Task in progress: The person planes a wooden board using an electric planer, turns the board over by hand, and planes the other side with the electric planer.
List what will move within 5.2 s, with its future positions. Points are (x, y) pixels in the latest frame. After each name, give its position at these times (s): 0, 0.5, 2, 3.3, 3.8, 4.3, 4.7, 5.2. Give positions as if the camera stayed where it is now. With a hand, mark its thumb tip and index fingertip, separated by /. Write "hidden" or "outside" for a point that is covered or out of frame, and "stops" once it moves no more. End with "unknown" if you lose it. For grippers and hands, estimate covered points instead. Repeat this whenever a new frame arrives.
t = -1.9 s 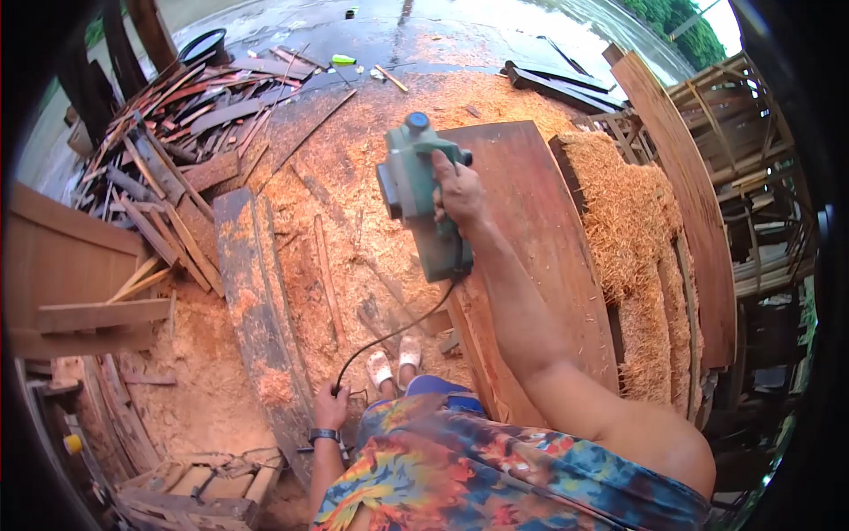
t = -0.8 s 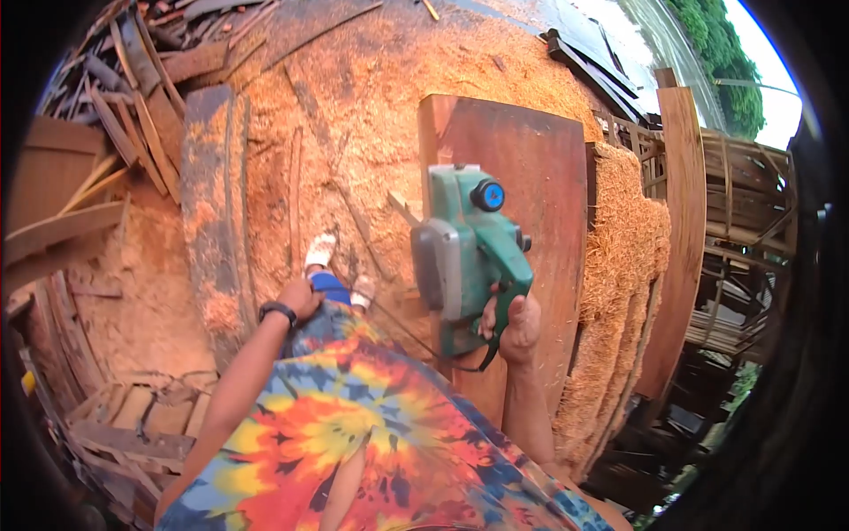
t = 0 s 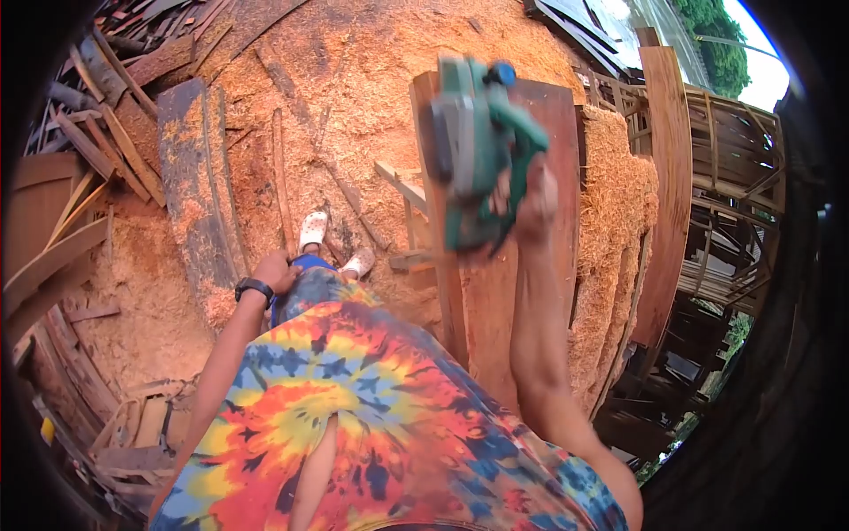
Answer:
green electric planer: (478, 149) (498, 394) (384, 505) (403, 477) (406, 468) (396, 464) (407, 469) (437, 489)
left hand: (300, 269)/(289, 265) (351, 287)/(343, 280) (440, 457)/(440, 457) (479, 493)/(493, 482) stops
right hand: (546, 162)/(505, 147) (524, 423)/(517, 409) (384, 518)/(379, 512) (406, 478)/(405, 477) (412, 466)/(409, 465) (403, 461)/(400, 460) (412, 467)/(409, 465) (442, 488)/(439, 487)

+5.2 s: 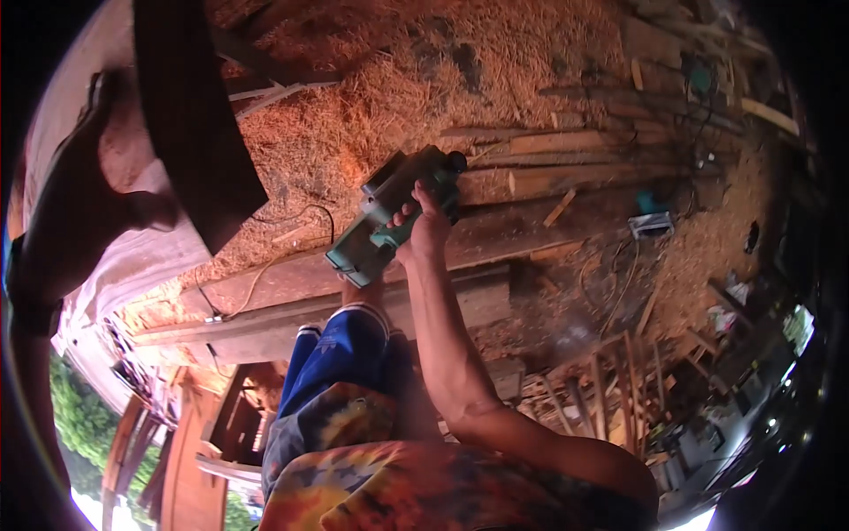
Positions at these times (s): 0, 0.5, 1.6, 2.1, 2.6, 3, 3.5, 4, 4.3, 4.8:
green electric planer: (395, 212) (415, 208) (404, 128) (405, 114) (404, 120) (404, 113) (401, 117) (429, 161) (374, 244) (279, 525)
left hand: (155, 192)/(120, 107) (189, 236)/(51, 156) (185, 278)/(150, 312) (190, 279)/(166, 286) (193, 286)/(150, 315) (188, 276)/(152, 317) (192, 274)/(150, 350) (255, 281)/(173, 328) (376, 294)/(366, 285) (446, 325)/(439, 313)
right hand: (419, 181)/(415, 189) (428, 145)/(437, 168) (373, 91)/(381, 95) (376, 81)/(379, 85) (375, 84)/(380, 89) (376, 78)/(378, 82) (368, 83)/(373, 88) (358, 111)/(359, 112) (328, 224)/(352, 224) outside/(258, 530)

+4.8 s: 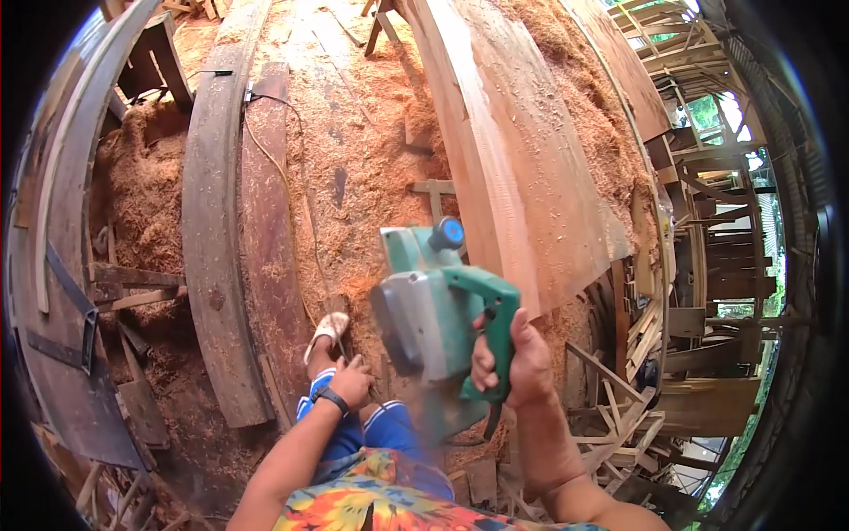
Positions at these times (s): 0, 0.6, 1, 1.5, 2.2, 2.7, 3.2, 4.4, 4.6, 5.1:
green electric planer: (440, 325) (500, 169) (476, 72) (488, 71) (500, 109) (477, 48) (557, 195) (438, 344) (436, 338) (436, 335)
left hand: (365, 392)/(366, 385) (317, 312)/(311, 309) (333, 263)/(323, 270) (316, 227)/(306, 239) (338, 243)/(327, 252) (329, 215)/(316, 227) (311, 255)/(296, 263) (507, 315)/(496, 289) (507, 311)/(504, 300) (509, 311)/(504, 298)
right hand: (530, 307)/(478, 324) (576, 171)/(531, 191) (530, 51)/(502, 76) (535, 49)/(507, 70) (555, 106)/(524, 135) (510, 18)/(492, 43) (589, 221)/(578, 209) (464, 331)/(456, 331) (463, 324)/(457, 323) (464, 320)/(457, 321)

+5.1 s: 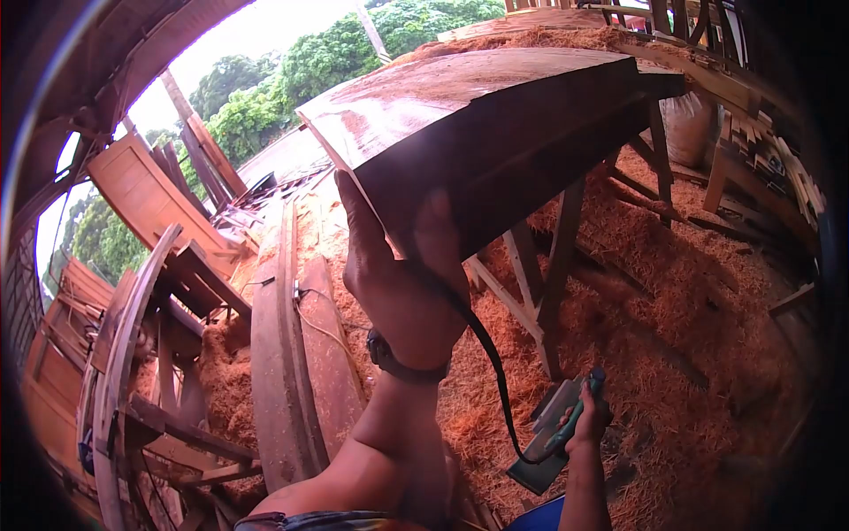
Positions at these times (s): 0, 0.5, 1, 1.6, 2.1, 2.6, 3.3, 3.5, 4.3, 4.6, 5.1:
green electric planer: (557, 431) (561, 427) (550, 427) (548, 436) (551, 443) (555, 450) hidden hidden (550, 1) (515, 14) (436, 38)
left hand: (436, 196)/(345, 165) (429, 203)/(345, 173) (434, 199)/(338, 165) (450, 206)/(341, 176) (456, 229)/(352, 182) (285, 223)/(307, 204) (208, 175)/(203, 190) (220, 136)/(224, 173) (330, 136)/(315, 168) (321, 141)/(313, 173) (321, 145)/(309, 173)
right hand: (589, 382)/(584, 391) (591, 380)/(584, 389) (577, 377)/(573, 385) (575, 385)/(573, 392) (580, 393)/(578, 400) (597, 407)/(592, 415) unknown

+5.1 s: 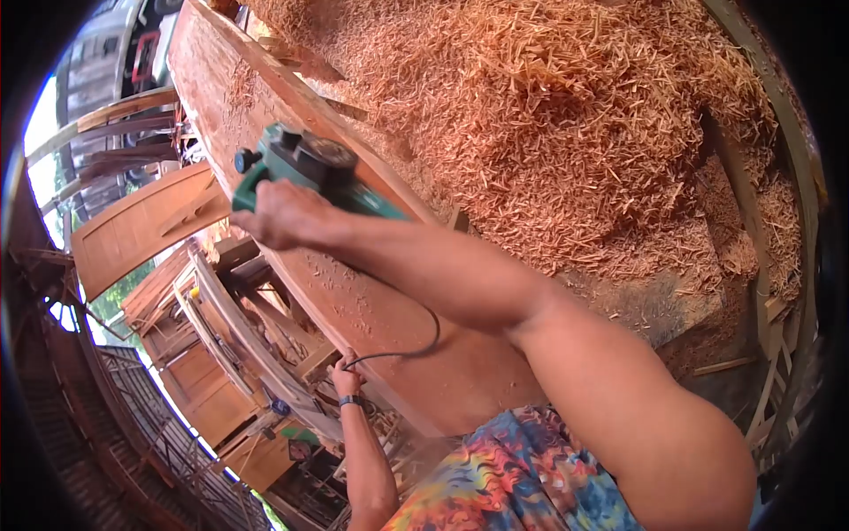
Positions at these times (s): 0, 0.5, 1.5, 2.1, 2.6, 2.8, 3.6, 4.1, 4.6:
green electric planer: (308, 173) (293, 166) (283, 170) (326, 273) (400, 387) (356, 332) (254, 145) (392, 382) (291, 245)
left hand: (346, 348)/(353, 356) (350, 347)/(352, 358) (351, 348)/(354, 356) (327, 367)/(349, 354) (336, 364)/(344, 354) (337, 365)/(343, 357) (333, 361)/(346, 361) (331, 369)/(344, 362) (333, 370)/(344, 365)
right hand: (238, 218)/(271, 214) (230, 197)/(258, 198) (226, 180)/(255, 181) (259, 253)/(294, 254) (390, 393)/(422, 380) (325, 315)/(364, 318) (192, 132)/(221, 136) (378, 383)/(408, 375) (236, 214)/(270, 223)

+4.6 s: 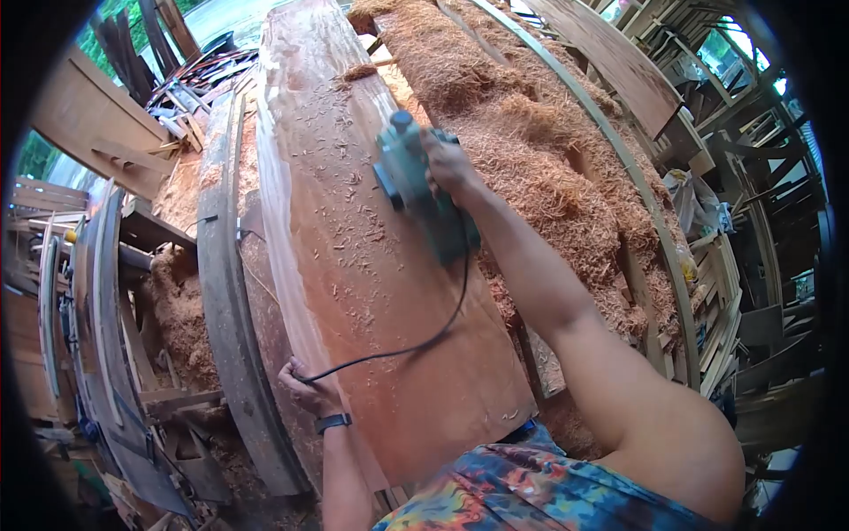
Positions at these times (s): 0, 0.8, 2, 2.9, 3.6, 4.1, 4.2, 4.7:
green electric planer: (424, 183) (405, 136) (510, 280) (376, 101) (458, 290) (433, 227) (420, 192) (381, 95)
left hand: (293, 359)/(296, 365) (282, 359)/(280, 369) (297, 355)/(299, 365) (319, 336)/(288, 342) (288, 354)/(291, 358) (298, 352)/(290, 352) (300, 351)/(291, 352) (312, 342)/(285, 340)
right hand: (424, 130)/(425, 159) (389, 97)/(385, 117) (498, 303)/(495, 310) (365, 53)/(362, 68) (482, 255)/(476, 283) (448, 174)/(448, 206) (428, 138)/(430, 167) (371, 49)/(372, 67)

